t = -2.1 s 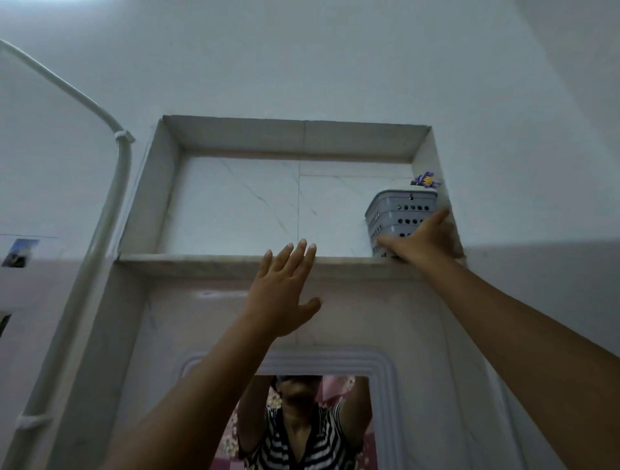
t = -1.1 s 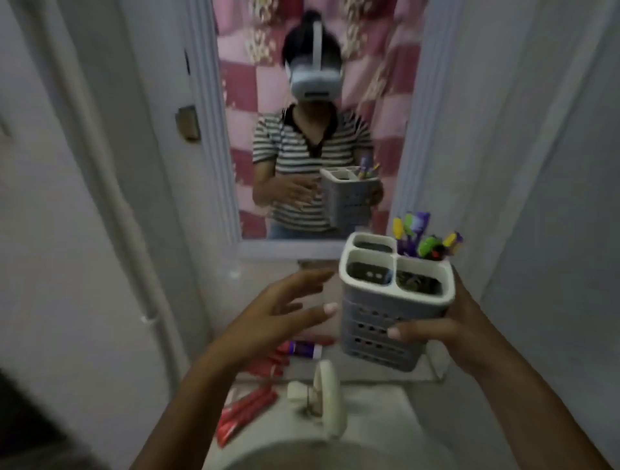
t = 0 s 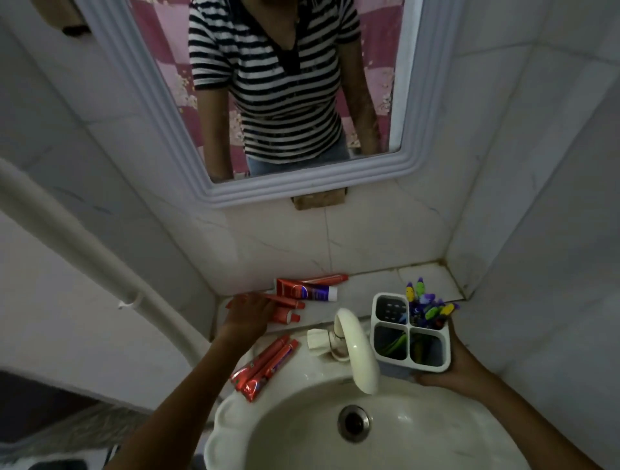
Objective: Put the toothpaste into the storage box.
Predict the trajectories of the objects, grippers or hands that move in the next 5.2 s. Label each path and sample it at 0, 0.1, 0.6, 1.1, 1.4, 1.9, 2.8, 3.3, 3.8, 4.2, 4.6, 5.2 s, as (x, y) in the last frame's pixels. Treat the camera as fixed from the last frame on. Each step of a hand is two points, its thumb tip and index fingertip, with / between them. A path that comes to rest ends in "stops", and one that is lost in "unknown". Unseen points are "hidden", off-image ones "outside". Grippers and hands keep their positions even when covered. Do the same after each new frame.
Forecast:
red toothpaste tube: (281, 301) (280, 301) (378, 284) (398, 299) (398, 299) (398, 299) (398, 299) (398, 299) (398, 299) hidden hidden hidden
red and purple toothpaste tube: (305, 291) (305, 291) (305, 291) (305, 291) (314, 294) (343, 271) (388, 338) stops
red toothpaste tube: (278, 316) (278, 316) (278, 316) (278, 316) (278, 316) (278, 316) (297, 305) (296, 290) (370, 273) (388, 304) hidden hidden
red toothpaste tube: (324, 280) (324, 280) (324, 280) (324, 280) (324, 280) (324, 280) (324, 280) (324, 280) (322, 283) (321, 286) (320, 288) (363, 273)
left hand: (264, 323)/(271, 303) (259, 324)/(268, 312) (367, 272)/(371, 264) (374, 243)/(364, 245) (314, 294)/(315, 283) (346, 276)/(351, 256) (310, 285)/(311, 285) (290, 295)/(291, 287) (385, 268)/(381, 251) (375, 259)/(374, 255) (312, 298)/(310, 289) (369, 262)/(362, 259)
right hand: (412, 381)/(417, 328) (412, 378)/(419, 318) (411, 385)/(425, 310) (411, 373)/(436, 300) (412, 370)/(429, 305) (410, 377)/(428, 303) (410, 379)/(429, 305) (411, 375)/(425, 314) (412, 377)/(423, 305) (409, 375)/(424, 311) (409, 375)/(426, 313) (410, 376)/(420, 313)

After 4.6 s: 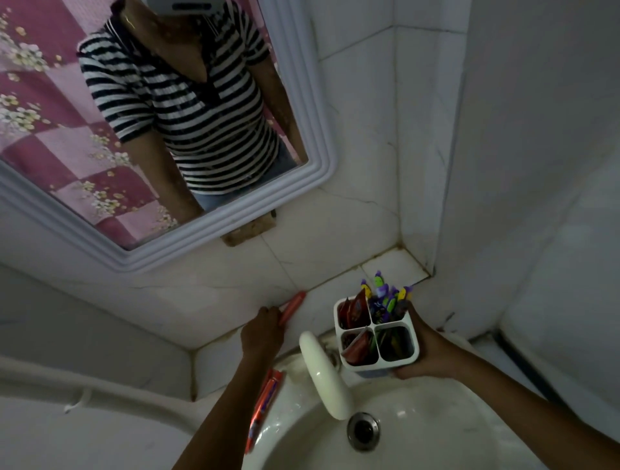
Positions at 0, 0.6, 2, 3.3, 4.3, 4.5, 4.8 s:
gray perforated storage box: (376, 338) (378, 338) (379, 336) (376, 341) (379, 347) (381, 348) (385, 349)
red toothpaste tube: (290, 309) (307, 295) (349, 309) hidden hidden hidden hidden
red toothpaste tube: (248, 406) (248, 406) (252, 406) (347, 315) hidden hidden hidden
red toothpaste tube: (264, 409) (264, 409) (264, 409) (264, 409) (377, 319) (388, 336) (403, 338)
left hand: (282, 322)/(280, 313) (308, 283)/(302, 281) (246, 405)/(242, 410) (273, 333)/(270, 334) (369, 312)/(368, 301) (380, 324)/(383, 308) (360, 323)/(360, 312)

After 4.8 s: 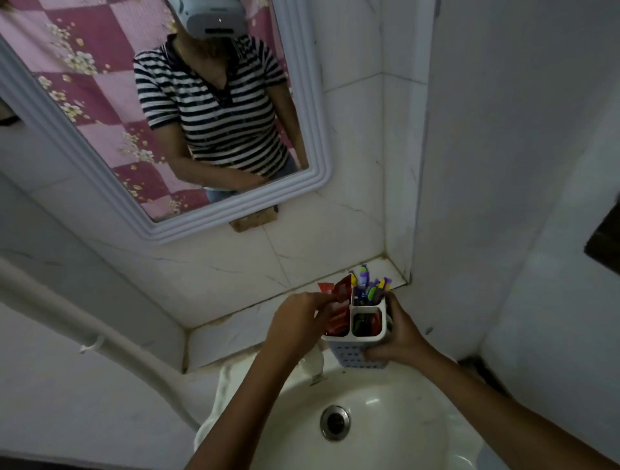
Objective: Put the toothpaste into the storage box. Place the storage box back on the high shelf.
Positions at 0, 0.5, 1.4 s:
gray perforated storage box: (357, 331) (329, 116) hidden
left hand: (337, 301)/(339, 294) (219, 30)/outside unknown
right hand: (365, 357)/(368, 297) (331, 117)/(351, 35) unknown

